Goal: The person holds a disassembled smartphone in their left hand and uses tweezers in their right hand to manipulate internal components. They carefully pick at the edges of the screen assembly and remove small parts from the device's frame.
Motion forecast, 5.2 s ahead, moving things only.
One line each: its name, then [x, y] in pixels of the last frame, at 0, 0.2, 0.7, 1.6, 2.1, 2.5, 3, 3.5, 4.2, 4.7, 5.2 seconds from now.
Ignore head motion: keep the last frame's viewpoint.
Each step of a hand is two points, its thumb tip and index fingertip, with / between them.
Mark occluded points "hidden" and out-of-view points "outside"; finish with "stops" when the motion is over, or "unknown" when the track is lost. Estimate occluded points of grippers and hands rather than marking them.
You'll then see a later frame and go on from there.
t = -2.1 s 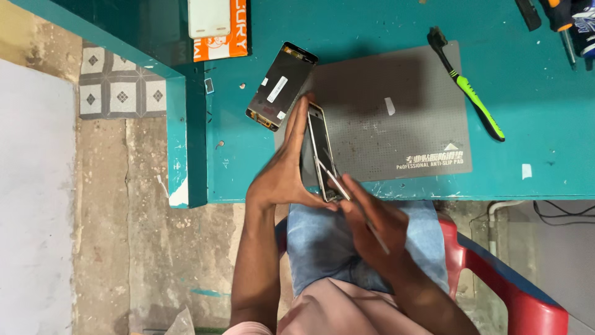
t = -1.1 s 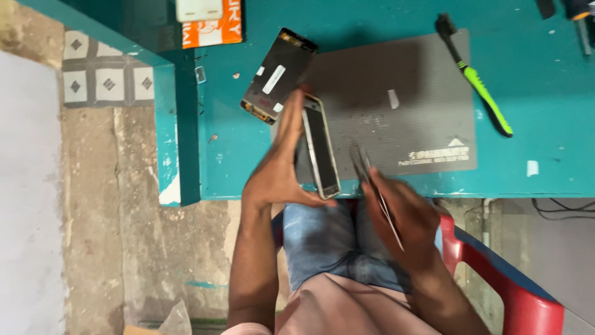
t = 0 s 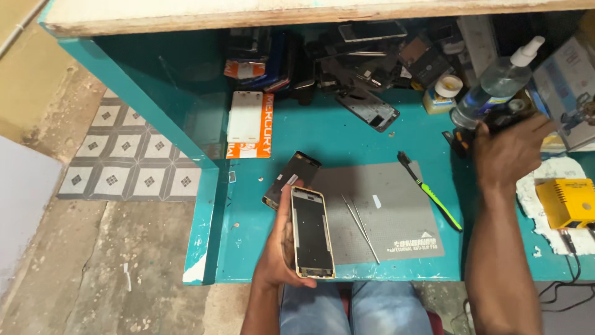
gold-edged smartphone frame: [312, 233] [310, 235] [306, 214] [318, 212] [318, 212] [320, 211] [318, 210] [317, 209] [313, 203] [309, 202] [305, 202]
black bottle with needle tip: [504, 121] [502, 123] [405, 130] [374, 120] [373, 120] [373, 120] [372, 122] [372, 124] [369, 130] [370, 132] [367, 135]
left hand: [312, 288]/[288, 187] [310, 292]/[286, 187] [310, 285]/[276, 159] [325, 283]/[293, 160] [328, 282]/[294, 162] [327, 282]/[294, 161] [327, 280]/[291, 159] [327, 279]/[288, 158] [325, 273]/[281, 156] [324, 272]/[274, 156] [322, 272]/[268, 155]
right hand: [481, 130]/[530, 121] [481, 134]/[526, 122] [389, 135]/[400, 106] [378, 140]/[354, 124] [371, 133]/[353, 127] [368, 130]/[353, 128] [365, 135]/[352, 133] [365, 138]/[352, 134] [363, 150]/[349, 142] [361, 150]/[348, 143] [361, 154]/[344, 146]

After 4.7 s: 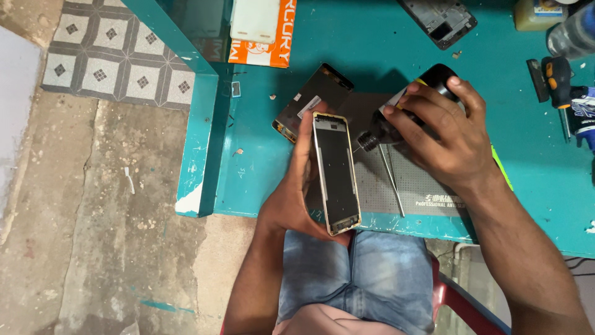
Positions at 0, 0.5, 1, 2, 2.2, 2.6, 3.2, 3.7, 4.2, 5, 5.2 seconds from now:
gold-edged smartphone frame: [337, 173] [334, 173] [330, 170] [318, 164] [316, 163] [311, 161] [301, 155] [297, 152] [296, 151] [304, 153] [325, 156]
black bottle with needle tip: [411, 106] [408, 109] [404, 113] [394, 118] [394, 120] [391, 123] [391, 125] [391, 126] [391, 126] [408, 118] [514, 54]
left hand: [343, 247]/[303, 119] [342, 247]/[299, 115] [341, 247]/[294, 115] [338, 241]/[275, 111] [337, 237]/[272, 111] [337, 232]/[262, 111] [331, 223]/[248, 111] [329, 218]/[243, 111] [331, 214]/[241, 111] [340, 218]/[257, 110] [352, 220]/[287, 105]
right hand: [394, 125]/[387, 115] [395, 130]/[383, 117] [395, 129]/[379, 120] [389, 134]/[375, 130] [389, 136]/[374, 132] [388, 134]/[371, 135] [390, 134]/[371, 142] [389, 136]/[370, 141] [388, 137]/[372, 141] [406, 123]/[406, 109] [486, 81]/[522, 51]

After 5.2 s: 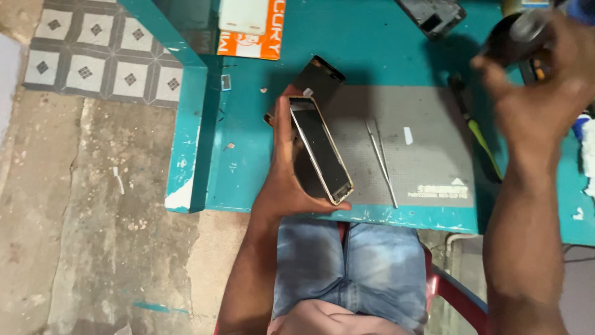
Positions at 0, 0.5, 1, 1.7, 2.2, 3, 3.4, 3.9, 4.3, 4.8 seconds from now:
gold-edged smartphone frame: [321, 149] [338, 156] [346, 157] [345, 156] [345, 156] [353, 156] [352, 146] stops
metal tweezers: [382, 164] [382, 164] [399, 153] [404, 167] [454, 156] [433, 196] [423, 218] [414, 229] [412, 225] [401, 201]
black bottle with needle tip: [511, 39] [555, 78] stops
left hand: [349, 213]/[281, 97] [355, 216]/[314, 102] [356, 213]/[324, 102] [356, 215]/[321, 102] [351, 215]/[342, 108] [356, 213]/[359, 110] [354, 204]/[354, 96] [353, 206]/[352, 97] [354, 205]/[353, 95] [353, 198]/[356, 97]
right hand: [483, 68]/[520, 37] [539, 69]/[543, 56] [384, 157]/[400, 161] [412, 186]/[384, 155] [428, 155]/[424, 152] [402, 191]/[409, 172] [388, 214]/[396, 200] [381, 219]/[387, 206] [378, 217]/[382, 201] [369, 191]/[371, 172]

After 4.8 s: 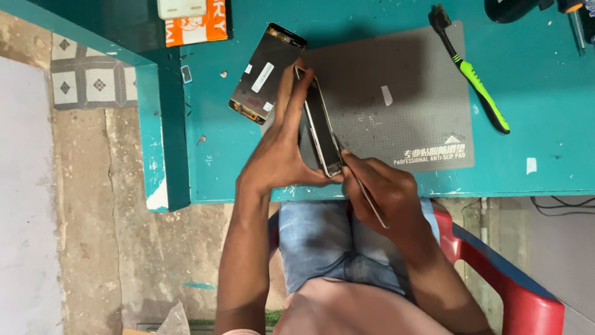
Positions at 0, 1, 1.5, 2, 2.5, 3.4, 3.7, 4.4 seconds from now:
metal tweezers: [361, 185] [363, 133] [355, 114] [357, 104] [368, 109] [437, 155] [485, 159] [441, 207]
left hand: [339, 180]/[308, 69] [336, 185]/[308, 68] [335, 185]/[309, 68] [331, 187]/[311, 68] stops
right hand: [347, 172]/[345, 151] [345, 125]/[340, 110] [339, 109]/[330, 95] [341, 100]/[330, 89] [349, 102]/[338, 91] [420, 152]/[420, 124] [468, 149]/[471, 119] [438, 206]/[425, 182]

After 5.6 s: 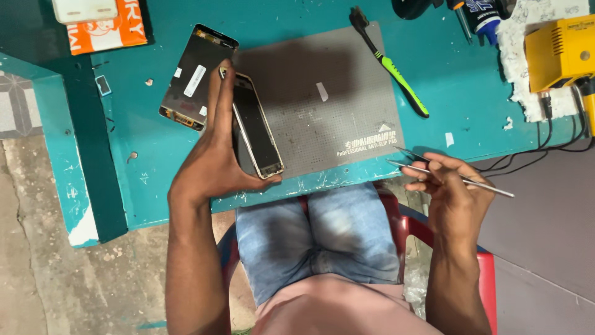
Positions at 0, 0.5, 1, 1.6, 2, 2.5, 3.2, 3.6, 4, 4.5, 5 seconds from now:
metal tweezers: [453, 176] [458, 185] [424, 186] [397, 200] [377, 200] [315, 214] [309, 219] [309, 219] [317, 211] [320, 205] [321, 205]
left hand: [279, 185]/[224, 66] [275, 188]/[226, 68] [276, 190]/[225, 72] [272, 191]/[225, 78] stops
right hand: [442, 163]/[430, 155] [444, 172]/[434, 163] [405, 178]/[410, 161] [385, 192]/[394, 172] [363, 194]/[365, 168] [306, 213]/[307, 193] [301, 216]/[299, 197] [299, 216]/[296, 195] [309, 212]/[306, 196] [313, 207]/[316, 185] [316, 205]/[321, 185]

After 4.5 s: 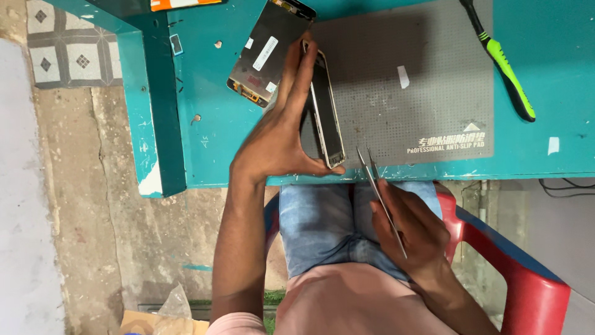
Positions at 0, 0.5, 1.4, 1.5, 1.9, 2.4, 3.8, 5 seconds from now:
metal tweezers: [384, 203] [386, 203] [401, 200] [401, 199] [386, 209] [373, 214] [375, 197] [359, 106]
left hand: [339, 180]/[309, 47] [339, 183]/[309, 50] [337, 182]/[308, 50] [337, 182]/[309, 49] [338, 181]/[309, 49] [338, 184]/[308, 50] [337, 182]/[336, 55] [337, 182]/[331, 55]
right hand: [376, 202]/[385, 181] [380, 201]/[390, 182] [389, 193]/[400, 175] [390, 194]/[401, 175] [377, 201]/[384, 184] [365, 207]/[368, 193] [362, 191]/[361, 166] [351, 104]/[345, 83]

